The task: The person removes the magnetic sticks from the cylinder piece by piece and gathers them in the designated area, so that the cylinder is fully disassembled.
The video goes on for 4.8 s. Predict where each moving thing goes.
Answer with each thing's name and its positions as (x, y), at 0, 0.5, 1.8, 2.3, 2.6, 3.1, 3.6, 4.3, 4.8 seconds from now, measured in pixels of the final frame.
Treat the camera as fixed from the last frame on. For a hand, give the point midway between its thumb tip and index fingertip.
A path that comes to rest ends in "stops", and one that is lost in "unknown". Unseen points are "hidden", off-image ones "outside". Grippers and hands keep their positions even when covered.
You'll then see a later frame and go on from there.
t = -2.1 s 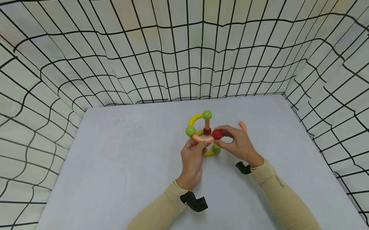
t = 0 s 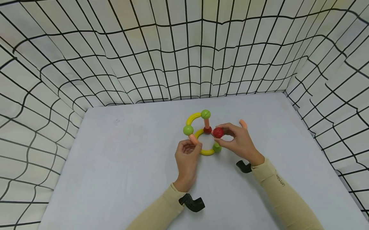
red magnetic ball: (218, 132) (218, 132) (219, 133) (218, 133) (219, 132) (218, 130) (219, 130) (226, 119) (235, 112)
left hand: (191, 142) (187, 144) (210, 141) (211, 138) (213, 138) (213, 138) (213, 137) (215, 139) (215, 140)
right hand: (209, 134) (209, 134) (210, 134) (210, 134) (211, 133) (211, 133) (212, 131) (219, 120) (228, 113)

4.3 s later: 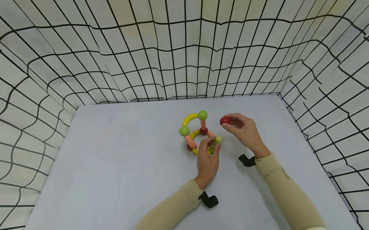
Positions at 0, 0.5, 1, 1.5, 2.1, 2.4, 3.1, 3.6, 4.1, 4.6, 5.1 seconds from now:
red magnetic ball: (225, 121) (233, 114) (225, 114) (222, 114) stops
left hand: (211, 141) (212, 141) (212, 141) (212, 142) (213, 141) (213, 141) (212, 141) (211, 142) (208, 145) (208, 149) (206, 148)
right hand: (216, 121) (224, 114) (217, 115) (215, 114) (217, 113) (219, 117) (214, 137) (209, 142) stops

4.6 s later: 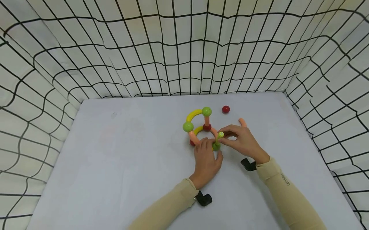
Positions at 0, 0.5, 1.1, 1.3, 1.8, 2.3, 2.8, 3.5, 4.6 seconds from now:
straight lime-green magnetic stick: (219, 139) (219, 138) (220, 135) (220, 135) (220, 134) (227, 126) (243, 123) (257, 124) (255, 127)
right hand: (212, 137) (210, 137) (211, 133) (212, 131) (213, 129) (220, 120) (237, 116) (248, 116) (249, 121)

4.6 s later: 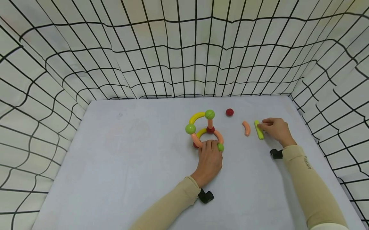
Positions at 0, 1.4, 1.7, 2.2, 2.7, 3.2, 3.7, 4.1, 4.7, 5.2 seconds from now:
curved peach magnetic stick: (197, 141) (197, 141) (197, 141) (197, 141) (196, 139) (199, 139) (205, 140) (206, 143) (209, 143) (210, 143)
left hand: (212, 146) (197, 134) (175, 128) (180, 133) (189, 137) (191, 138) (195, 140) (193, 145) stops
right hand: (253, 124) (233, 121) (221, 126) (201, 136) (190, 141) (191, 140) (197, 141) (199, 144) (201, 144) (202, 144)

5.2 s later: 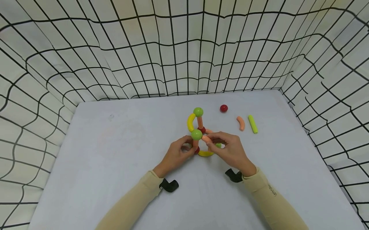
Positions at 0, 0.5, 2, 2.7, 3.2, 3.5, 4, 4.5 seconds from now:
curved peach magnetic stick: (207, 140) (209, 137) (231, 123) (233, 125) (234, 124) stops
right hand: (199, 142) (201, 138) (224, 119) (225, 121) (227, 118) (221, 121) (200, 132) (188, 142)

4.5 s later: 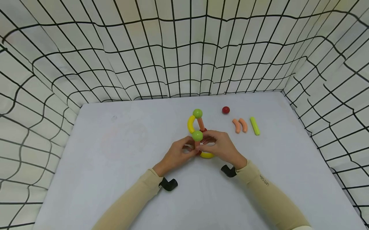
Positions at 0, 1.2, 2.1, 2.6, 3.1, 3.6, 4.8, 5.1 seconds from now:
left hand: (192, 147) (185, 124) (188, 124) (188, 123) (187, 123) (187, 121) (179, 132) (186, 134)
right hand: (190, 143) (189, 143) (190, 144) (190, 145) (190, 144) (190, 144) (204, 142) (209, 143)

